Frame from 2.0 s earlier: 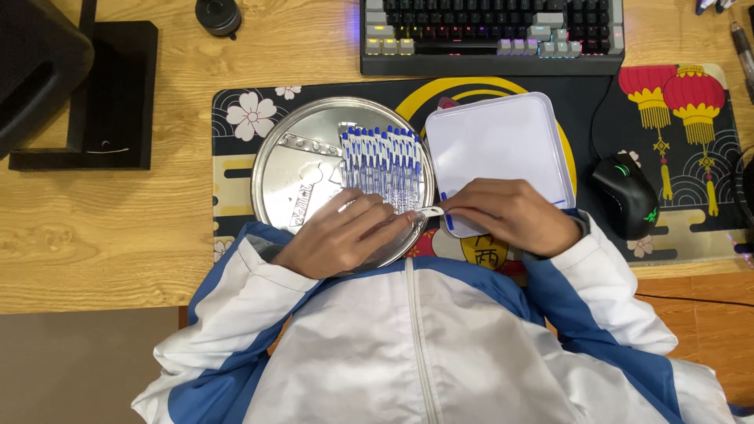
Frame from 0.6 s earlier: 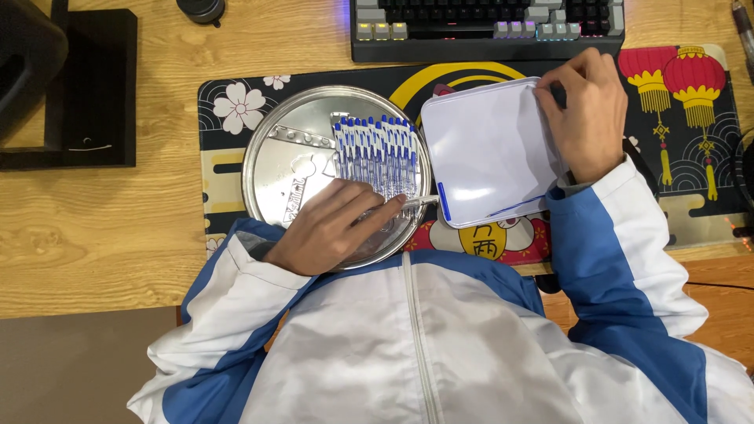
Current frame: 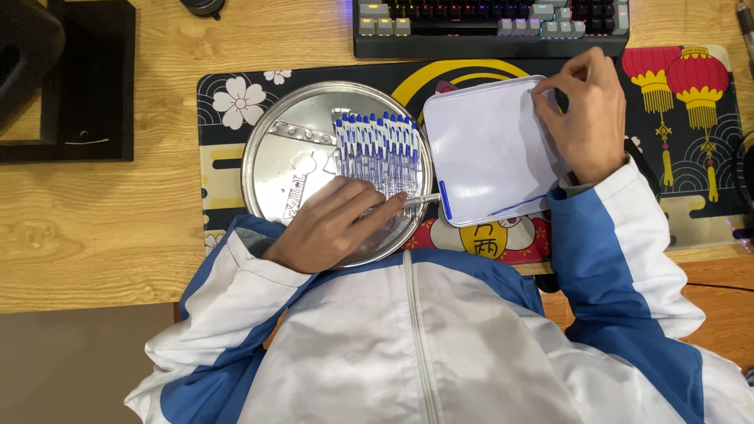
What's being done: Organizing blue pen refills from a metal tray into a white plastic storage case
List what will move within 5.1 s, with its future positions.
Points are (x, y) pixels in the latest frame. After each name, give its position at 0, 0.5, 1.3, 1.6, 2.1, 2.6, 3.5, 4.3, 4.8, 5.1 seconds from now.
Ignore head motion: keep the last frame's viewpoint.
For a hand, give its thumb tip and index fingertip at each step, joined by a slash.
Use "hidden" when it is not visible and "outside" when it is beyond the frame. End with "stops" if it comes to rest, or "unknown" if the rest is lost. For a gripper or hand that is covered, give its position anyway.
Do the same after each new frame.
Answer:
clear pen barrel with white clip: (408, 201) (408, 202) (480, 167) (486, 123) (476, 146) (464, 136) (472, 106) (468, 96) (477, 111) (477, 111)
left hand: (381, 208)/(400, 198) (383, 209)/(400, 199) (396, 209)/(404, 186) (390, 210)/(394, 201) (391, 213)/(391, 207) (390, 217)/(394, 209) (390, 215)/(392, 209) (392, 217)/(394, 211) stops
right hand: (537, 92)/(542, 84) (533, 89)/(536, 83) (511, 166)/(518, 149) (488, 128)/(491, 123) (464, 148)/(466, 141) (463, 142)/(456, 131) (469, 135)/(462, 129) (451, 149)/(447, 126) (534, 75)/(572, 28) (534, 73)/(573, 28)

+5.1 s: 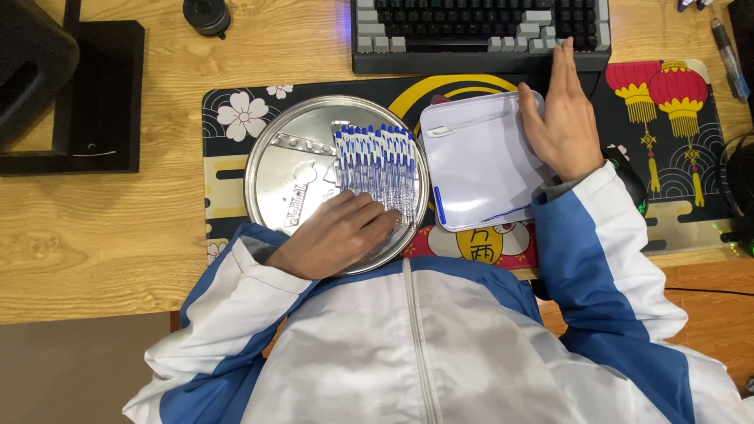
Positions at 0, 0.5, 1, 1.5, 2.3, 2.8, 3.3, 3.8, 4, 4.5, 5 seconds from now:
left hand: (387, 228)/(391, 218) (388, 223)/(388, 217) (380, 214)/(386, 202) (357, 179)/(333, 134) (361, 184)/(334, 150) (361, 186)/(341, 142) (357, 182)/(336, 145) (332, 187)/(329, 146) (329, 187)/(326, 143) (323, 186)/(323, 139) (329, 187)/(331, 143)
right hand: (522, 87)/(557, 45) (521, 89)/(557, 44) (518, 93)/(562, 43) (516, 98)/(559, 46) (515, 105)/(554, 51) (514, 105)/(553, 53) (514, 105)/(553, 52) (514, 106)/(553, 53) (516, 107)/(553, 52) (522, 101)/(556, 49) (468, 158)/(455, 154)

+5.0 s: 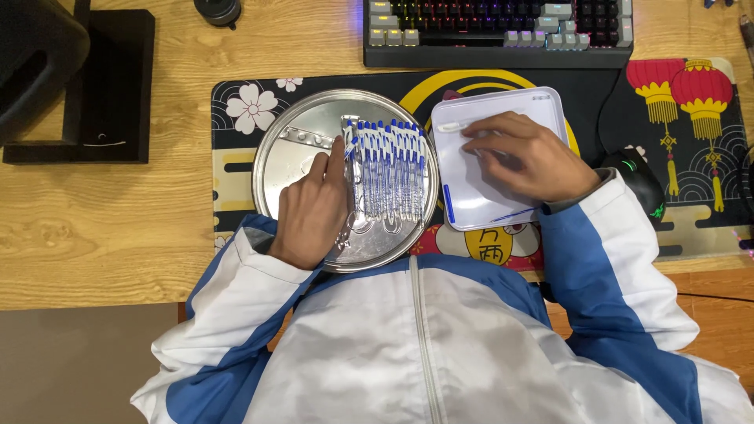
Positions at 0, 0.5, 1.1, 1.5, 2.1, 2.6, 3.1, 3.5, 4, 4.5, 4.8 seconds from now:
clear pen barrel with white clip: (478, 119) (477, 104) stops
clear pen barrel with white clip: (346, 172) (347, 171) (348, 166) (349, 164) (365, 167) (374, 170) (377, 173) (395, 185) (386, 186) stops
blue pen plunger: (349, 139) (356, 141) (357, 143) (362, 142) (390, 138) (405, 139) (404, 136) (435, 169) (451, 171) (469, 166) (452, 191)
left hand: (337, 182)/(340, 138) (337, 183)/(340, 138) (341, 176)/(341, 138) (346, 171)/(344, 134) (357, 174)/(376, 147) (371, 181)/(386, 151) (362, 184)/(388, 150) (372, 197)/(410, 177) (371, 200)/(393, 176) (370, 195)/(392, 170) (375, 196)/(396, 172)
right hand: (480, 155)/(466, 151) (478, 154)/(465, 138) (480, 151)/(466, 141) (478, 152)/(466, 142) (412, 215)/(397, 208) (387, 224)/(375, 219) (374, 226)/(379, 229) (453, 166)/(438, 204) (473, 153)/(469, 191) (487, 178)/(490, 176) (464, 217)/(471, 210)

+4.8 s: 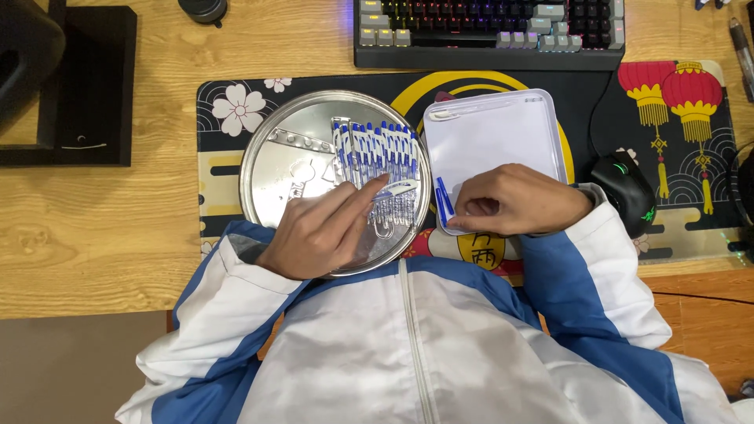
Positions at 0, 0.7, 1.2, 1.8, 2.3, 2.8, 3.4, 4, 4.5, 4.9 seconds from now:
clear pen barrel with white clip: (376, 196) (377, 198) (377, 199) (381, 199) (391, 207) (394, 209) (372, 202) (377, 192) (381, 218) (392, 242)
blue pen plunger: (445, 198) (446, 211) stops
thin blue pen refill: hidden hidden hidden hidden hidden hidden (432, 195) (536, 187) (500, 178) (434, 206)
small metal spring: hidden hidden hidden hidden hidden hidden hidden (501, 193) (467, 182) (400, 213)
left hand: (368, 204)/(389, 180) (371, 204)/(392, 183) (372, 205)/(393, 183) (374, 208)/(393, 190) (385, 219)/(400, 207) (388, 229)/(401, 217) (378, 214)/(387, 206) (368, 198)/(382, 190) (377, 207)/(380, 186) (392, 228)/(398, 205)
right hand: (458, 224)/(465, 217) (455, 217)/(447, 197) (456, 222)/(442, 204) (454, 209)/(446, 203) (443, 213)/(425, 189) (439, 212)/(422, 198) (473, 188)/(463, 188) (574, 189)/(569, 177) (544, 174)/(548, 168) (482, 196)/(477, 198)

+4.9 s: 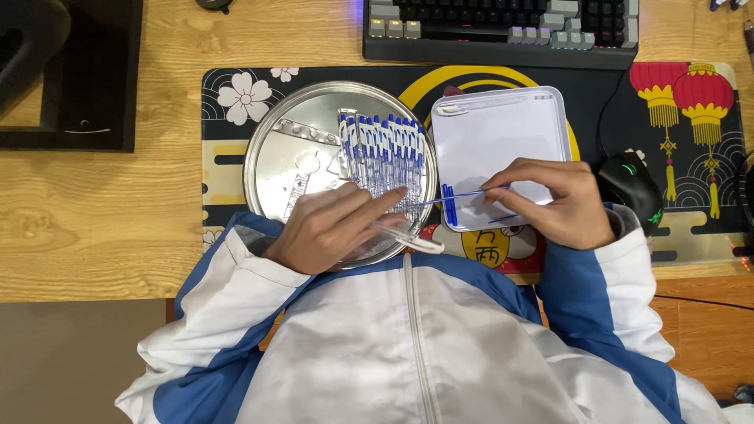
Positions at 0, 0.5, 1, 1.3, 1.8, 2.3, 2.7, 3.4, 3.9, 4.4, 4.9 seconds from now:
clear pen barrel with white clip: (398, 234) (394, 243) (395, 237) (394, 237) (393, 236) (394, 236) (394, 238) (392, 251) (393, 243) (396, 233) (396, 236)
thin blue pen refill: (445, 198) (462, 204) (540, 195) (532, 210) (528, 217) stops
small metal spring: (406, 206) hidden hidden hidden hidden hidden hidden hidden hidden (541, 111) (542, 103)
left hand: (398, 220)/(405, 197) (391, 212)/(398, 201) (395, 208)/(399, 194) (383, 203)/(398, 200) (385, 204)/(398, 197) (386, 206)/(396, 198) (392, 208)/(398, 200) (398, 226)/(398, 217) (401, 225)/(407, 195) (400, 217)/(404, 177) (399, 218)/(406, 179)
right hand: (490, 191)/(485, 193) (502, 200)/(494, 196) (544, 220)/(540, 196) (537, 215)/(530, 208) (535, 225)/(526, 214) (541, 223)/(526, 206) (541, 215)/(534, 195) (412, 232)/(400, 229) (479, 155)/(474, 143) (549, 114)/(556, 106) (547, 109)/(556, 103)

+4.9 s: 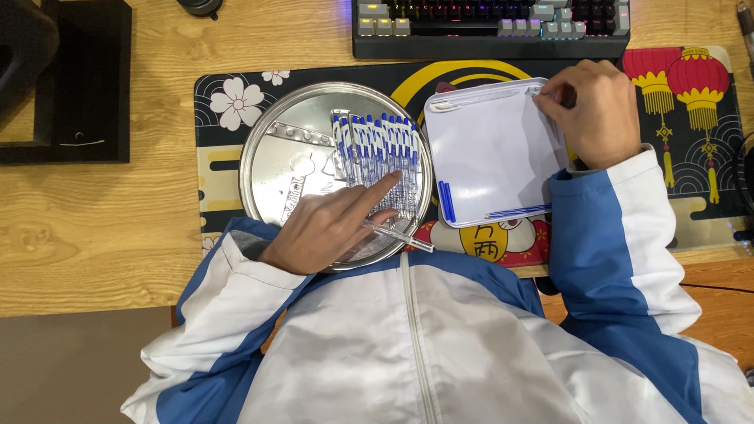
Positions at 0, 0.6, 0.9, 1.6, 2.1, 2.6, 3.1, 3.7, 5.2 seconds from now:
small metal spring: (534, 94) (537, 96) (538, 96) (538, 96) (538, 96) (500, 129) (461, 163) (533, 91) (539, 91)
right hand: (539, 100)/(547, 93) (537, 94)/(541, 91) (557, 84)/(556, 83) (532, 106)/(535, 101) (549, 91)/(547, 80) (461, 189)/(449, 171) (468, 179)/(462, 163) (535, 117)/(533, 93) (541, 95)/(545, 82)

